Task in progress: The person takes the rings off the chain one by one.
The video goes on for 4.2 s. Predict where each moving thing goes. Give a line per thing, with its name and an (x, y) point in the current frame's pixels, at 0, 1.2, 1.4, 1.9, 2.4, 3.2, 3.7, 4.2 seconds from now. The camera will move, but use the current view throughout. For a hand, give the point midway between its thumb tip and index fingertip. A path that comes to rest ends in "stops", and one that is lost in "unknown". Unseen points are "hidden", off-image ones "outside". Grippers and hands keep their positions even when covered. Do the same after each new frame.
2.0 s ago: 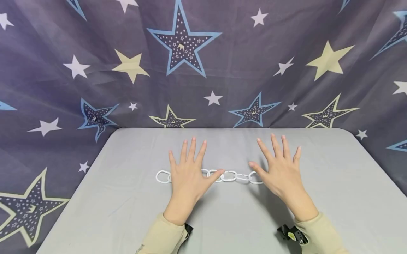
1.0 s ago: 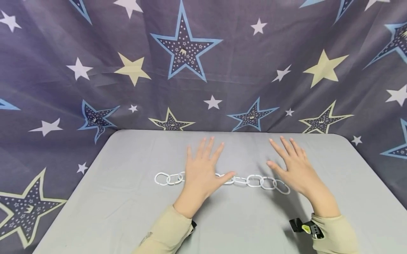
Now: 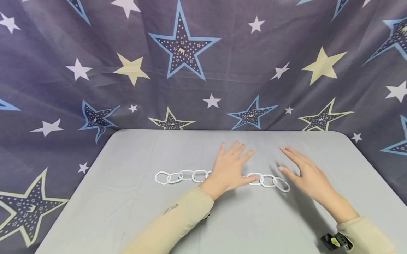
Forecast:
white plastic ring: (282, 184) (282, 184) (282, 184) (280, 184) (280, 188) (278, 177) (272, 169) (268, 164)
white plastic ring: (268, 181) (268, 181) (268, 181) (268, 180) (269, 181) (267, 175) (266, 173) (264, 170)
left hand: (252, 162) (260, 171) (260, 173) (260, 176) (261, 175) (260, 172) (261, 170) (258, 169)
right hand: (275, 157) (282, 182) (282, 184) (281, 187) (282, 187) (281, 175) (270, 162) (265, 157)

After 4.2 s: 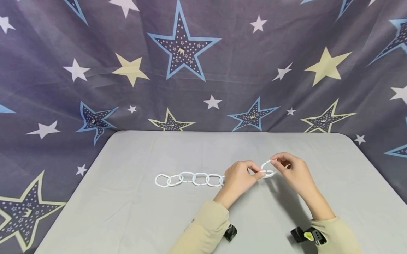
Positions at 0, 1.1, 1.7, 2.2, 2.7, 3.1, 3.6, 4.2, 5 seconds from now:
white plastic ring: (270, 167) (272, 177) (274, 175) (282, 168) (282, 160) (278, 153) (273, 148) (271, 150) (270, 151)
right hand: (267, 160) (266, 165) (267, 164) (275, 161) (280, 152) (277, 147) (273, 144) (271, 148) (274, 145)

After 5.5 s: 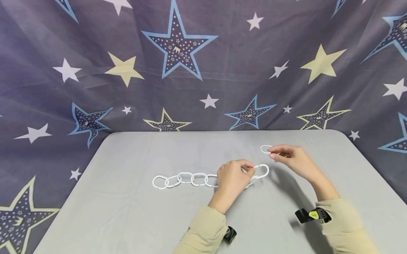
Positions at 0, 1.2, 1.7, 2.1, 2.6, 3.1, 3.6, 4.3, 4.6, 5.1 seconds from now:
white plastic ring: (251, 182) (249, 180) (249, 179) (251, 176) (251, 176) (251, 176) (250, 173) stops
left hand: (251, 166) (251, 166) (246, 173) (244, 179) (244, 180) (244, 177) (244, 170) (243, 166) stops
right hand: (265, 152) (258, 165) (258, 165) (260, 164) (259, 163) (260, 163) (261, 160) (260, 160) (257, 162) (253, 164)

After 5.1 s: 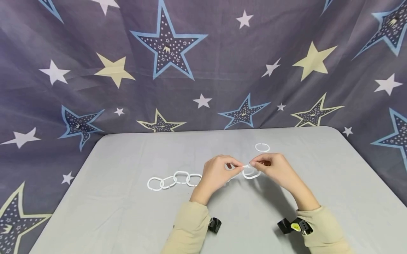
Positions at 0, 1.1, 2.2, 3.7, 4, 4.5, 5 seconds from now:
white plastic ring: (252, 171) (257, 170) (268, 157) stops
right hand: (247, 163) (252, 162) (266, 150) (264, 154) (264, 154) (264, 152) (267, 151)

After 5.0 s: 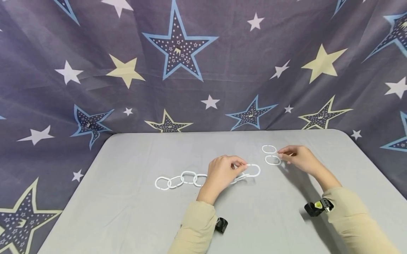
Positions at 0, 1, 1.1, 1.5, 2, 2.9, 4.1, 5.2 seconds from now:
white plastic ring: (252, 170) (252, 170) (252, 170) (251, 169) (251, 169) (249, 167) (249, 175) (250, 178)
left hand: (243, 165) (242, 164) (242, 164) (242, 164) (242, 165) (238, 172) (234, 168) (234, 166)
right hand: (274, 153) (256, 161) (254, 162) (249, 164) (248, 165) (248, 163) (246, 169) (247, 172)

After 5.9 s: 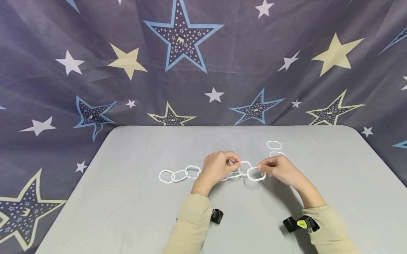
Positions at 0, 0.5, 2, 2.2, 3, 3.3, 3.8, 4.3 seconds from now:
white plastic ring: (256, 174) (269, 167) (281, 168) stops
right hand: (252, 167) (266, 160) (278, 164) (279, 165) (276, 159) (267, 158) (251, 163) (243, 167)

